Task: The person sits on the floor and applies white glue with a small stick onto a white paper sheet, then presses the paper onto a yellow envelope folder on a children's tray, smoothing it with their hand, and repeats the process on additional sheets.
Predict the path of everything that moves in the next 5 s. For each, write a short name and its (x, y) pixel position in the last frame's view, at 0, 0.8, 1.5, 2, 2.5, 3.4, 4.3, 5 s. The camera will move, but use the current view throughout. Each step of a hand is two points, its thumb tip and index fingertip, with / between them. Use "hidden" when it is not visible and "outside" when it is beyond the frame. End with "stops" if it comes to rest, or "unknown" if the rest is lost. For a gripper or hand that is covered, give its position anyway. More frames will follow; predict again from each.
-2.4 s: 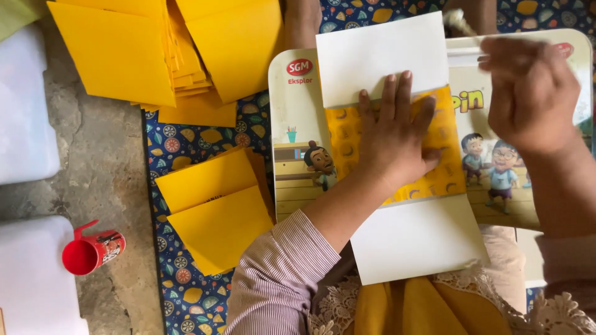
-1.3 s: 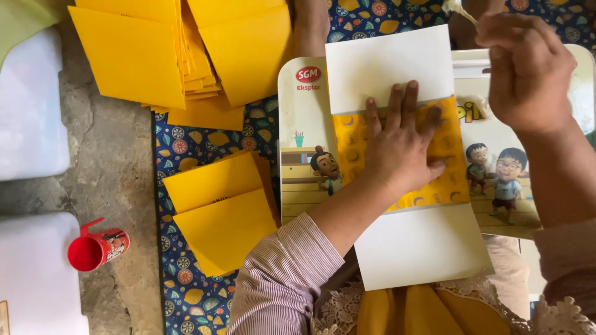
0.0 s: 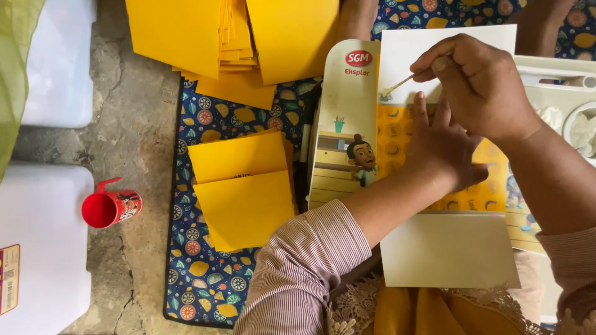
small wooden glue stick: (402, 83) (406, 73) (409, 64) (409, 32) (405, 88) outside outside outside
left hand: (485, 169)/(475, 119) (486, 171)/(485, 113) (490, 172)/(488, 115) (490, 174)/(488, 116) (434, 113)/(470, 105) (485, 156)/(487, 100) (482, 159)/(494, 102) (458, 162)/(488, 107)
right hand: (450, 64)/(429, 67) (446, 4)/(434, 10) (459, 35)/(442, 42) (437, 45)/(428, 48) (431, 111)/(427, 110) outside outside (495, 159)/(500, 141)

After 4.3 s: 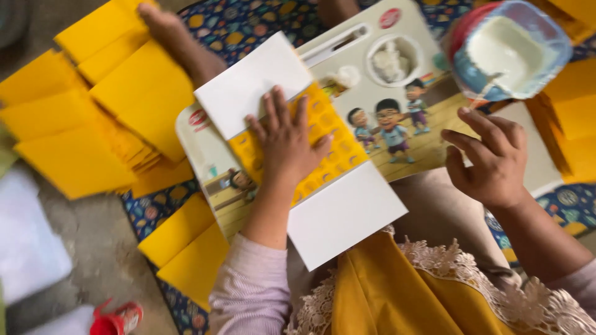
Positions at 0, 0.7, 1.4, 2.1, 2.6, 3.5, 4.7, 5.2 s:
left hand: (325, 137)/(301, 95) (313, 149)/(300, 101) (159, 110)/(193, 95) (272, 122)/(269, 109) (284, 139)/(270, 116) (277, 154)/(245, 131) (275, 155)/(245, 131) (283, 131)/(257, 104)
right hand: (452, 145)/(442, 132) (312, 141)/(309, 125) (306, 154)/(314, 118) (318, 167)/(332, 109) (344, 128)/(333, 86) (287, 114)/(276, 72) (298, 127)/(297, 79) (303, 133)/(302, 84)

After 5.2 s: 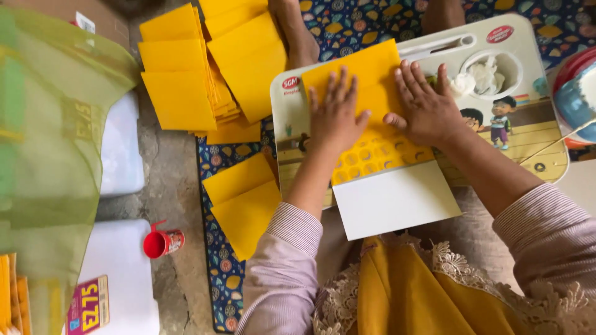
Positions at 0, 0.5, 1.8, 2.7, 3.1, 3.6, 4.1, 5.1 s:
yellow patterned folder with white paper flaps: (374, 135) (374, 135) (374, 135) (374, 135) (374, 135) (374, 135) (374, 135) (360, 129)
small wooden glue stick: (557, 141) (557, 141) outside outside outside outside outside outside
left hand: (368, 109)/(351, 78) (392, 120)/(381, 85) (378, 116)/(373, 84) (380, 119)/(373, 84) (380, 119)/(373, 84) (380, 119)/(372, 84) (380, 119)/(372, 83) (336, 115)/(304, 97)
right hand: (386, 116)/(400, 70) (448, 108)/(452, 79) outside outside outside outside outside outside

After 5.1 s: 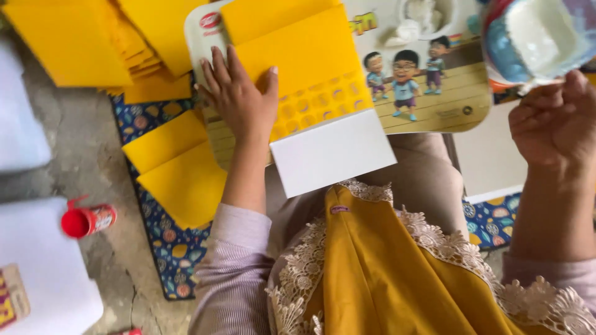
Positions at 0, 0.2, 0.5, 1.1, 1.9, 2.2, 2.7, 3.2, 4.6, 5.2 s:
yellow patterned folder with white paper flaps: (305, 84) (308, 90) (309, 93) (284, 64) (290, 73) stops
small wooden glue stick: (545, 82) (506, 93) (480, 100) (464, 103) (561, 53) (541, 51) (478, 61) (355, 79) (371, 120) (336, 137)
left hand: (277, 69)/(236, 47) (272, 73)/(238, 65) (269, 74)/(234, 58) (260, 57)/(228, 26) (332, 110)/(320, 85) (331, 110)/(320, 85) (332, 111)/(318, 81) (337, 114)/(320, 82) (320, 105)/(320, 77) (263, 111)/(248, 83)
right hand: (575, 79)/(562, 75) (520, 90)/(516, 94) (491, 98)/(496, 101) (486, 99)/(490, 105) (595, 60)/(581, 63) (573, 52)/(573, 54) (523, 57)/(535, 54) (375, 78)/(381, 76) (393, 114)/(395, 117) (361, 130)/(359, 133)

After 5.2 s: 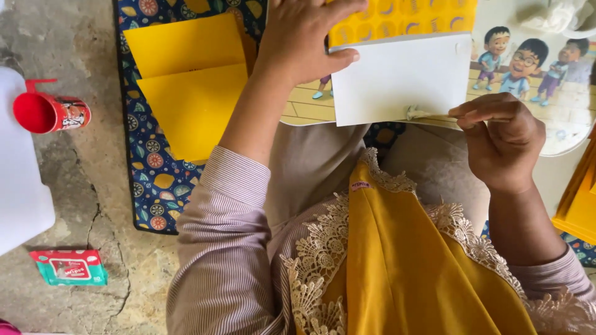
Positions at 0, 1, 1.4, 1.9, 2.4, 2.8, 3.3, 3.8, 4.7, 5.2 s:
small wooden glue stick: (433, 114) (404, 90) (497, 46) (475, 52) (471, 108) (482, 59) (466, 107) (483, 50) (412, 110) outside
left hand: (352, 49)/(359, 2) (355, 48)/outside (354, 52)/(358, 8) (354, 51)/(357, 6) (352, 48)/(358, 1) (354, 51)/(359, 4) (353, 49)/(359, 2) (354, 52)/(360, 6) (343, 32)/(359, 13) (362, 38)/(375, 11)
right hand: (464, 117)/(473, 122) (449, 94)/(460, 92) (535, 42)/(553, 43) (499, 61)/(502, 61) (496, 118)/(498, 124) (511, 66)/(513, 67) (492, 113)/(494, 118) (511, 61)/(509, 63) (449, 118)/(448, 131) outside

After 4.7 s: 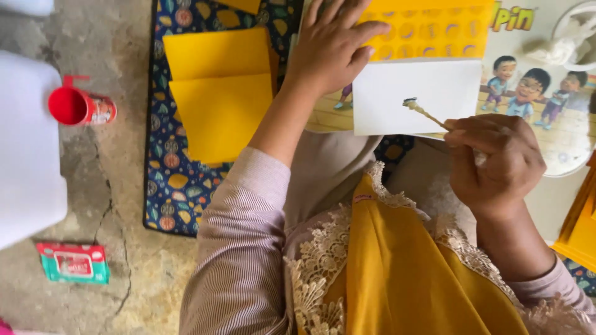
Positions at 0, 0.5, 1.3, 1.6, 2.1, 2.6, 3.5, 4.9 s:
small wooden glue stick: (429, 116) outside outside outside outside outside outside (425, 105)
left hand: (364, 43)/(379, 26) (382, 49)/(395, 25) (375, 53)/(390, 28) (374, 52)/(388, 30) (375, 54)/(392, 28) (372, 58)/(388, 31) (372, 50)/(389, 25) (408, 9)/outside
right hand: (465, 125)/(464, 136) outside outside outside outside outside outside (455, 118)/(452, 115)

